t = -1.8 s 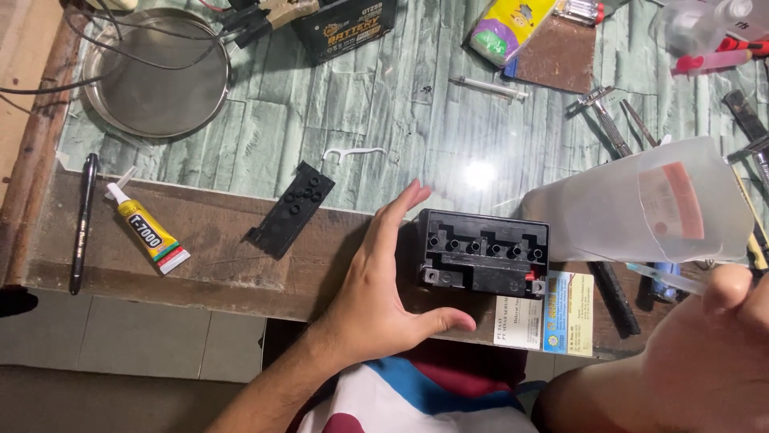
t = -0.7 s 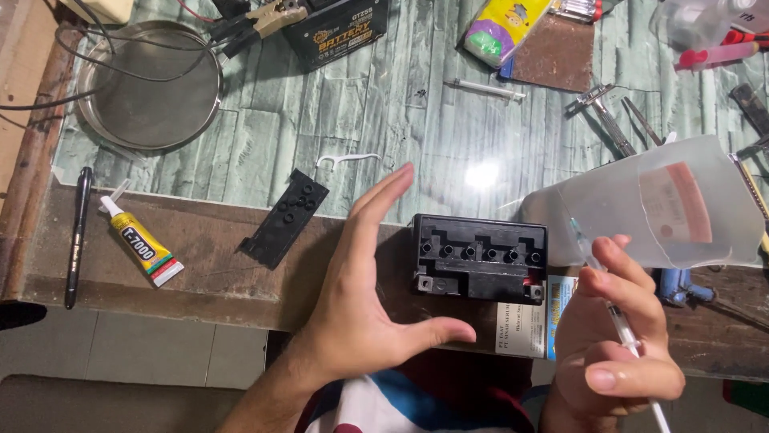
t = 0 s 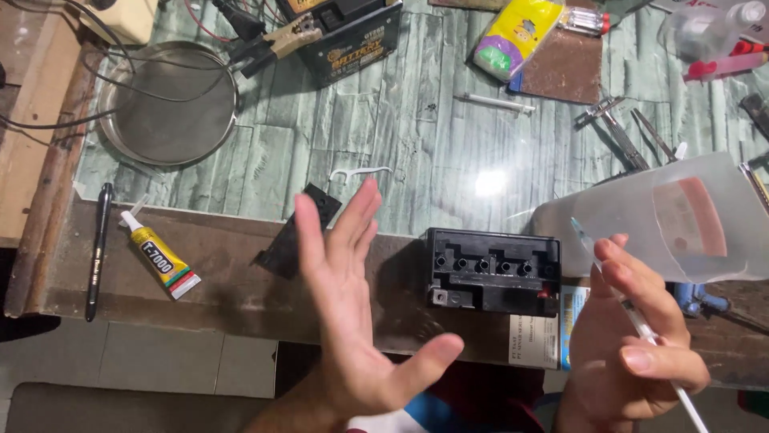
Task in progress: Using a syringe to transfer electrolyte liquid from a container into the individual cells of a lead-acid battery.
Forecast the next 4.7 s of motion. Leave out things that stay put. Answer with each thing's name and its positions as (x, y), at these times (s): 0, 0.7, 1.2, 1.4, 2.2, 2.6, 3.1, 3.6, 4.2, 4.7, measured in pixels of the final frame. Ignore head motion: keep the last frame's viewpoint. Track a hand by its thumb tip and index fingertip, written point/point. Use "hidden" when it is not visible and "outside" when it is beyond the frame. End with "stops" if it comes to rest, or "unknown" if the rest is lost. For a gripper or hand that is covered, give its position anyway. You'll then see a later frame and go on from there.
thin syringe with needle: (639, 322) (611, 338) (639, 349) (693, 342) (694, 306) (694, 281) (686, 277) (679, 275) (701, 291) (693, 290)
left hand: (448, 338)/(295, 204) (390, 344)/(395, 224) (408, 336)/(394, 234) (421, 330)/(424, 230) (277, 293)/(339, 230) (243, 256)/(324, 294) (435, 307)/(403, 228) (488, 312)/(439, 213) (473, 306)/(441, 205) (483, 307)/(445, 205)
right hand: (636, 351)/(618, 348) (604, 332)/(584, 320) (626, 377)/(626, 345) (730, 420)/(708, 403) unknown

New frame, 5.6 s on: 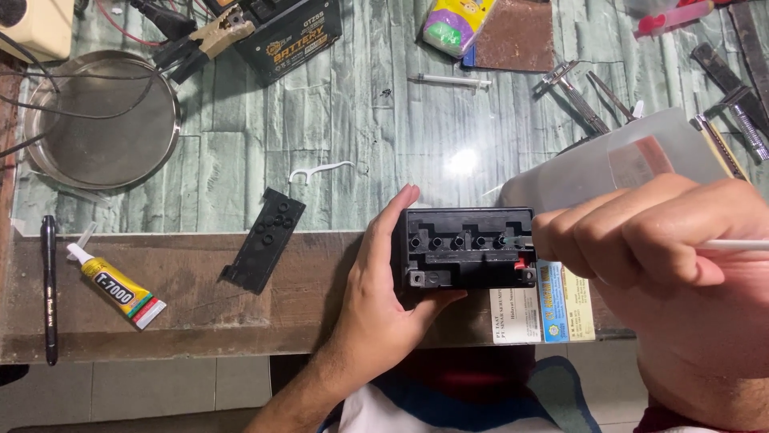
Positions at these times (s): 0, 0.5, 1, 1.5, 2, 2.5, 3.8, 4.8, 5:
thin syringe with needle: (643, 244) (636, 248) (634, 249) (641, 245) (634, 246) (630, 249) (647, 272) (631, 267) (631, 267)
right hand: (639, 263)/(707, 267) (629, 269)/(696, 266) (712, 251)/(707, 278) (703, 253)/(707, 268) (696, 232)/(687, 267) (661, 271)/(703, 284) (748, 354)/(741, 345) (707, 295)/(684, 310) (711, 298)/(679, 310)

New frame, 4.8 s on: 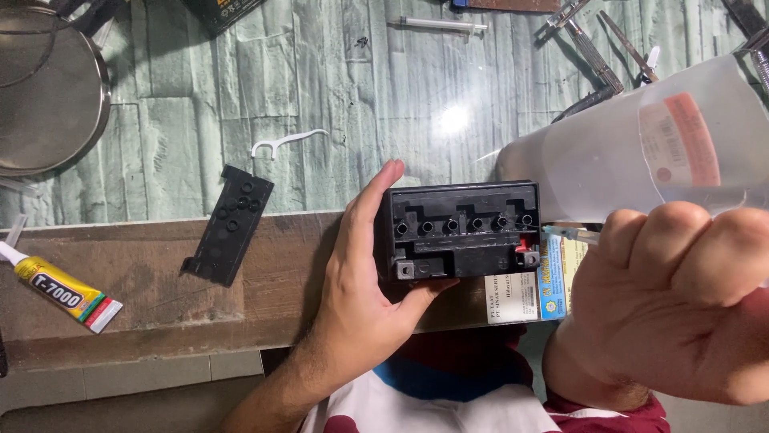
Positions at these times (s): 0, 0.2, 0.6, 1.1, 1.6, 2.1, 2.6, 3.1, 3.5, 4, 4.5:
thin syringe with needle: (655, 253) (655, 253) (661, 258) (627, 258) (580, 267) (543, 259) (506, 269) (507, 269) (520, 274) (503, 274) (481, 281)
right hand: (754, 292)/(713, 302) (760, 296)/(707, 300) outside/(737, 329) (747, 305)/(681, 315) (711, 315)/(657, 258) (686, 343)/(634, 350) (638, 304)/(591, 343) (619, 298)/(585, 347) (651, 342)/(631, 345) (631, 359)/(612, 359) (595, 339)/(580, 317)

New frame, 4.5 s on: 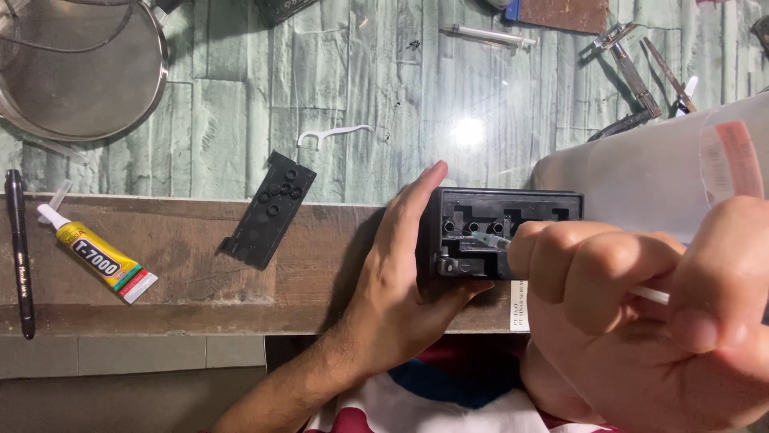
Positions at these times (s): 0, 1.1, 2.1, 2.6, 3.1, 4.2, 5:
thin syringe with needle: (577, 272) outside outside outside outside outside outside
black battery with open cells: (508, 233) (499, 197) (507, 190) stops
left hand: (489, 280)/(433, 170) (493, 240)/(443, 143) outside outside outside outside outside
right hand: (731, 323)/(670, 314) outside outside outside outside outside outside

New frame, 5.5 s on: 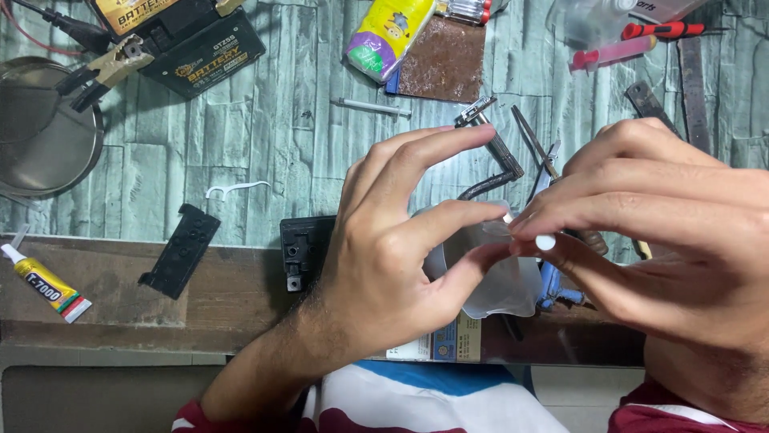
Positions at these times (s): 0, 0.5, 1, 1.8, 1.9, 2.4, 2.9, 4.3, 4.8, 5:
thin syringe with needle: (513, 232) (529, 233) (522, 247) (528, 261) (536, 267) (553, 288) (560, 290) (606, 259) (533, 305) (497, 328)
black battery with open cells: (339, 251) (339, 251) (339, 251) (339, 251) (339, 251) (340, 254) (341, 252) (347, 263) (344, 300) (344, 300)
left hand: (495, 224)/(501, 212) (502, 229)/(498, 221) (214, 375)/(198, 217) (295, 321)/(239, 246) (316, 315)/(254, 239) (334, 290)/(276, 211) (335, 285)/(273, 212) (336, 305)/(292, 230) (326, 339)/(294, 260) (325, 340)/(289, 258)
right hand: (528, 230)/(515, 227) (539, 227)/(541, 242) (533, 261)/(540, 251) (614, 293)/(600, 263) (619, 299)/(612, 268) (640, 309)/(604, 297) (618, 306)/(612, 307) (666, 389)/(660, 279) unknown

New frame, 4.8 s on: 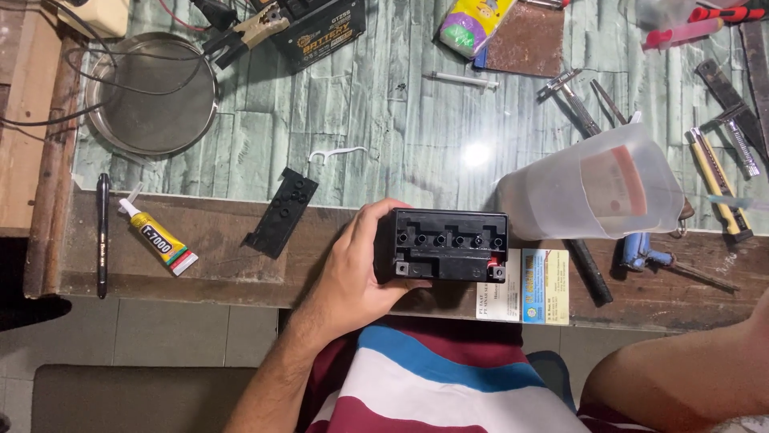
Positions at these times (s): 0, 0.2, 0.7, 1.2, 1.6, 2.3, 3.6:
thin syringe with needle: (676, 210) (651, 224) (574, 266) (561, 259) (557, 264) (552, 260) (526, 272)

